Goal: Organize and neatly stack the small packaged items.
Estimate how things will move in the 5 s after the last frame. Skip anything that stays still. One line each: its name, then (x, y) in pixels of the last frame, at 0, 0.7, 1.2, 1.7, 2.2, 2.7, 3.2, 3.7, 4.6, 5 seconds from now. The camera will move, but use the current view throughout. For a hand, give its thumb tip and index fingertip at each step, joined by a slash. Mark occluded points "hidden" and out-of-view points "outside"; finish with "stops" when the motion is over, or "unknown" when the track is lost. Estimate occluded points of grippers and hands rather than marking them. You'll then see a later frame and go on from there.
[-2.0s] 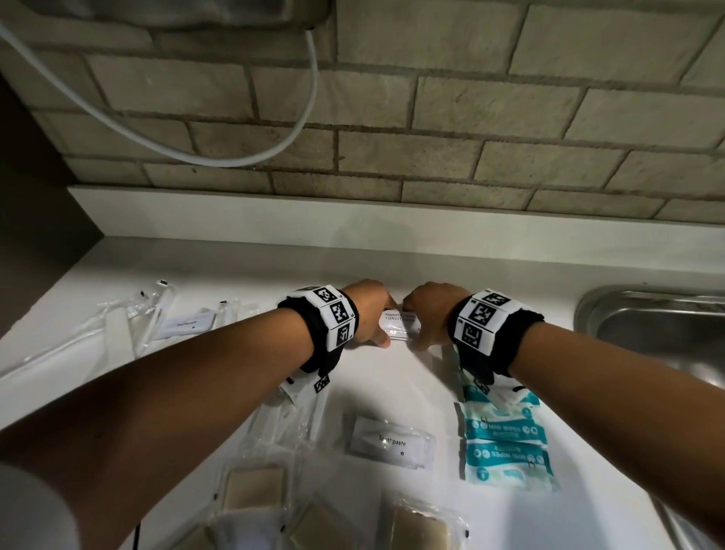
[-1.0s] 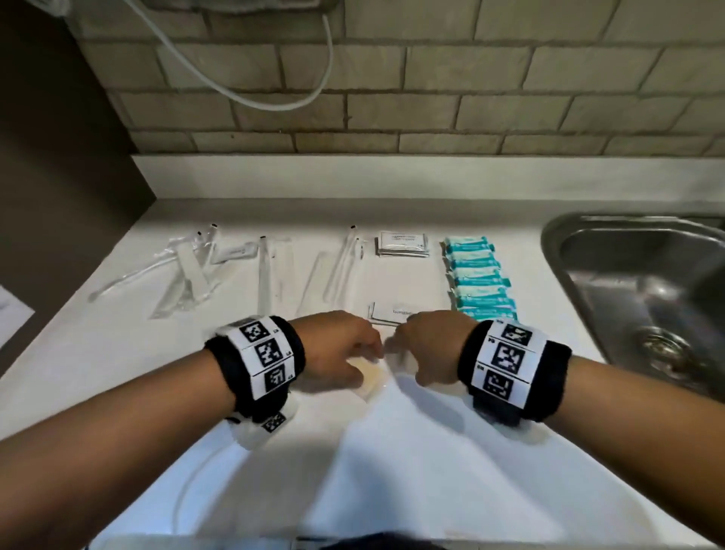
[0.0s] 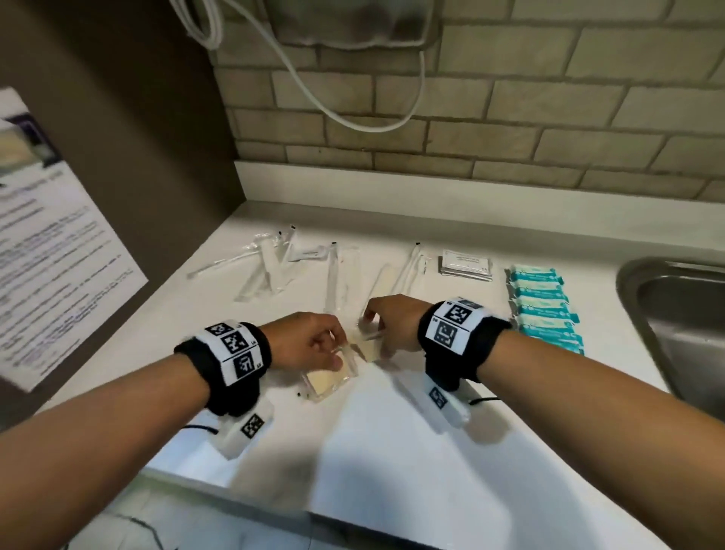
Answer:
wrapped cream soap bar: (331, 372) (328, 377) (309, 303) (286, 292) (303, 290) (315, 296) (317, 297) (314, 307) (265, 271) (306, 301)
wrapped cream soap bar: (368, 346) (356, 345) (352, 353) (351, 358) (355, 367) (359, 376) (355, 379) (337, 362) hidden hidden
wrapped cream soap bar: (282, 349) (282, 349) (282, 349) (282, 349) (282, 349) (282, 349) (282, 349) (282, 349) (283, 379) (313, 384)
left hand: (342, 365)/(345, 347) (323, 398)/(314, 362) (298, 300)/(304, 283) (268, 286)/(279, 275) (288, 282)/(300, 271) (297, 289)/(310, 276) (301, 291)/(313, 278) (295, 303)/(316, 287) (247, 261)/(256, 247) (289, 290)/(295, 281)
right hand: (384, 355)/(370, 324) (371, 339)/(373, 336) (359, 351)/(360, 350) (349, 355)/(348, 363) (345, 362)/(341, 367) (364, 364)/(359, 366) (354, 399)/(346, 359) (338, 375)/(334, 361) (269, 366)/(265, 364) (316, 384)/(307, 373)

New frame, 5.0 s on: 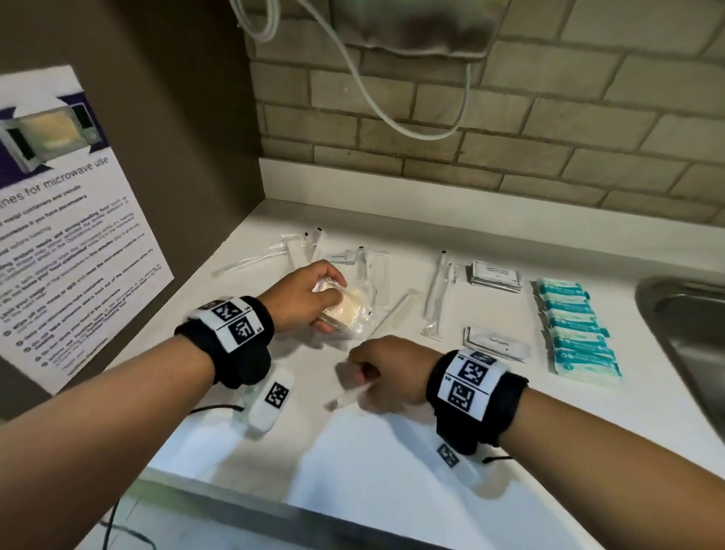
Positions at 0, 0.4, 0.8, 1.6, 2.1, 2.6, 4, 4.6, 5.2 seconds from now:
wrapped cream soap bar: (344, 306) (439, 339) (447, 384) (433, 385) (432, 383) (432, 382) (431, 377) (426, 378) (434, 344)
left hand: (338, 295)/(345, 286) (449, 326)/(440, 327) (442, 391)/(451, 362) (428, 409)/(433, 367) (427, 404)/(432, 369) (430, 403)/(423, 375) (431, 405)/(425, 377) (430, 414)/(424, 371) (433, 364)/(421, 346)
right hand: (367, 393)/(360, 382) (432, 367)/(449, 304) (453, 410)/(455, 377) (446, 414)/(441, 379) (445, 402)/(440, 376) (439, 388)/(438, 366) (445, 399)/(438, 374) (440, 395)/(431, 365) (447, 319)/(446, 313)

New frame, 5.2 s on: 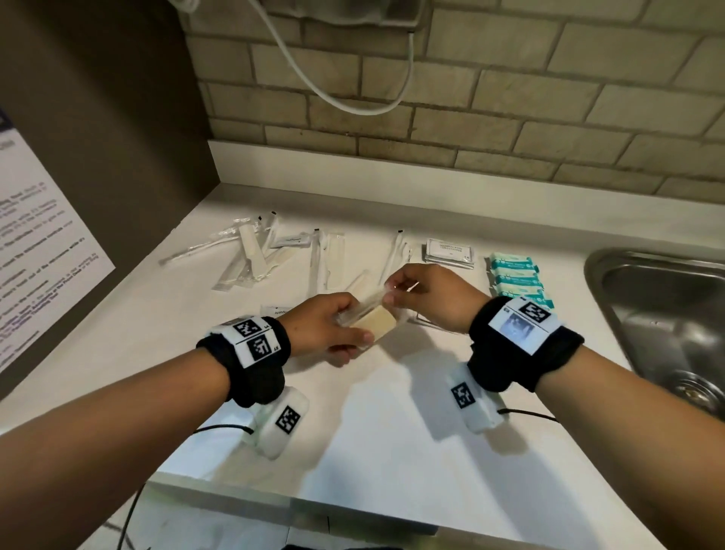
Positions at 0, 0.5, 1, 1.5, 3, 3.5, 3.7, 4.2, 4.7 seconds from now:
wrapped cream soap bar: (373, 321) (380, 307) (378, 307) (392, 322) (380, 347) (371, 314) (348, 267) (234, 205) (214, 199)
white toothpaste sachet: (275, 310) (275, 310) (275, 310) (275, 310) (275, 310) (276, 309) (276, 309) (276, 309) (255, 289)
left hand: (371, 340)/(362, 324) (387, 322)/(380, 305) (393, 326)/(385, 292) (394, 339)/(383, 277) (373, 360)/(373, 339) (363, 327)/(363, 305) (336, 280)/(336, 261) (218, 207)/(223, 194) (199, 197)/(195, 197)
right hand: (383, 295)/(385, 290) (383, 273)/(382, 274) (380, 271)/(379, 274) (390, 288)/(388, 293) (386, 363)/(386, 348) (381, 329)/(383, 317) (355, 281)/(361, 274) (299, 306)/(293, 289) (268, 292)/(262, 287)

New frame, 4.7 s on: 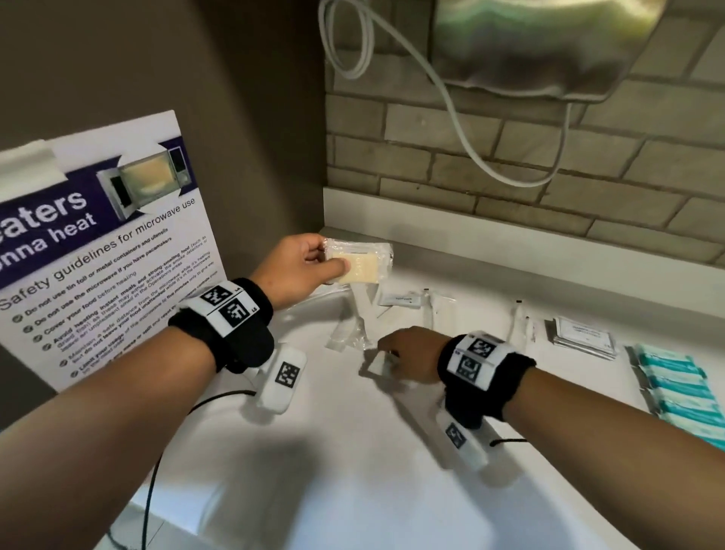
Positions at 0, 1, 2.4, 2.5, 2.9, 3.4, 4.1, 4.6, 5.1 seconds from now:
wrapped cream soap bar: (358, 264) (379, 238) (623, 381) (620, 380) (619, 377) (619, 378) (630, 380) stops
white toothpaste sachet: (381, 362) hidden (700, 414) (697, 411) (682, 413) (673, 417) (603, 421) hidden hidden
white toothpaste sachet: (400, 299) (387, 290) hidden hidden hidden hidden hidden hidden hidden
left hand: (347, 264)/(336, 259) (369, 243)/(370, 237) (592, 374)/(587, 374) (590, 372)/(585, 373) (588, 374)/(585, 368) (597, 372)/(579, 359) (580, 400)/(576, 404) (586, 432)/(578, 411) (583, 413)/(599, 409)
right hand: (393, 366)/(381, 355) (394, 301)/(398, 293) (693, 429)/outside (688, 425)/(724, 415) (676, 428)/(702, 415) (671, 436)/(684, 418) (614, 456)/(606, 398) (602, 453)/(592, 409) (628, 430)/(630, 418)

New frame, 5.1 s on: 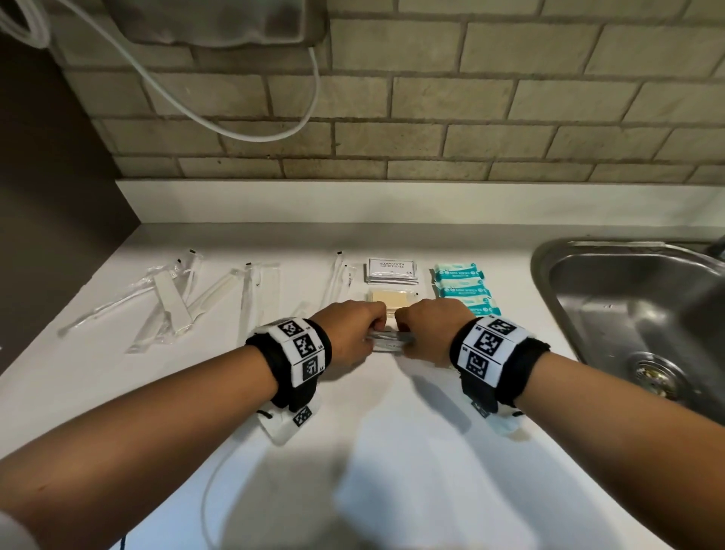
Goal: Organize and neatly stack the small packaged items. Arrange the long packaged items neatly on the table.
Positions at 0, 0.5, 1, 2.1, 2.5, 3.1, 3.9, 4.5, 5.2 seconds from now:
stack of white toothpaste sachets: (389, 339) (392, 342) (393, 355) (397, 344) (395, 343) hidden hidden hidden hidden
wrapped white toothbrush: (246, 303) (246, 303) (246, 303) (246, 303) (246, 303) (245, 301) (225, 249) (248, 263) (227, 254)
pair of wrapped white toothbrushes: (336, 279) (336, 279) (336, 279) (336, 279) (336, 279) (321, 280) (310, 286) (207, 254) (214, 258)
left hand: (368, 340)/(376, 332) (382, 345)/(384, 342) (378, 343)/(383, 335) (386, 360)/(392, 332) (383, 358)/(387, 328) (262, 304)/(233, 311) (225, 281)/(227, 284) (241, 278)/(243, 290) (229, 278)/(228, 287)
right hand: (401, 342)/(407, 331) (405, 354)/(404, 338) (416, 355)/(407, 343) (409, 358)/(407, 338) (411, 359)/(408, 338) (307, 303)/(326, 299) (328, 303)/(340, 279) (260, 290)/(263, 290) (223, 261)/(242, 259)

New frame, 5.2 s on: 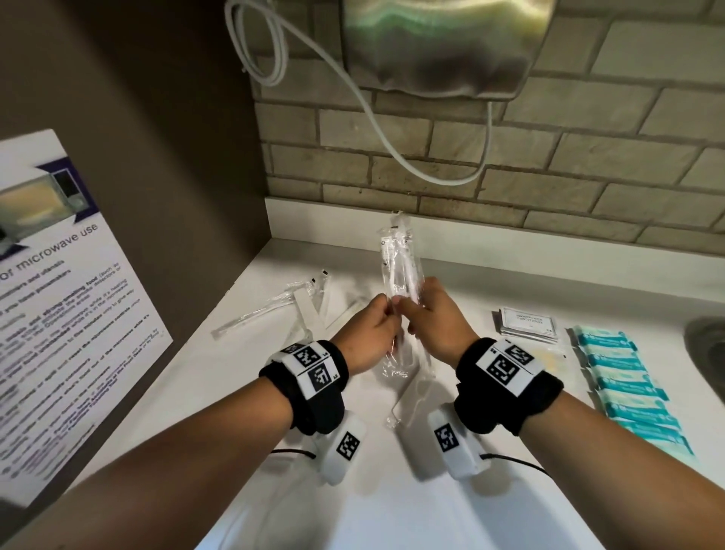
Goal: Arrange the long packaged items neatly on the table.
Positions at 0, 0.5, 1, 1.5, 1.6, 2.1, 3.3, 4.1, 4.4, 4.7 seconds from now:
wrapped white toothbrush: (399, 289) (430, 278) (464, 284) (421, 301) (401, 299) (345, 297) stops
pair of wrapped white toothbrushes: (397, 293) (417, 296) (448, 295) (411, 315) (392, 315) (339, 313) (332, 305) stops
wrapped white comb: (410, 395) (410, 395) (410, 395) (410, 395) (410, 395) hidden (410, 407) (403, 349) (400, 331) (458, 298)
wrapped white comb: (309, 314) (304, 300) (423, 338) hidden hidden hidden (456, 355) stops
wrapped white comb: (346, 314) (352, 311) (417, 334) hidden hidden hidden hidden hidden hidden hidden
wrapped white comb: (404, 331) (404, 331) hidden hidden hidden hidden (423, 320) (390, 295) (379, 316) (406, 336)
wrapped white toothbrush: (262, 311) (262, 311) (262, 311) (262, 311) (304, 288) (284, 293) (260, 308) stops
left hand: (396, 312)/(397, 322) (346, 339)/(343, 327) (418, 359)/(413, 350) (347, 321)/(347, 307) (312, 328)/(299, 317) (287, 359)/(269, 350) (422, 347)/(427, 324) (381, 326)/(388, 293) (378, 347)/(383, 327) (419, 370)/(416, 350)
right hand: (394, 295)/(410, 296) (420, 294)/(433, 290) (452, 293)/(465, 290) (416, 312)/(428, 307) (397, 315)/(408, 308) (350, 317)/(355, 322) (407, 406)/(426, 401) (397, 363)/(417, 350) (415, 389)/(426, 366) (484, 321)/(489, 306)

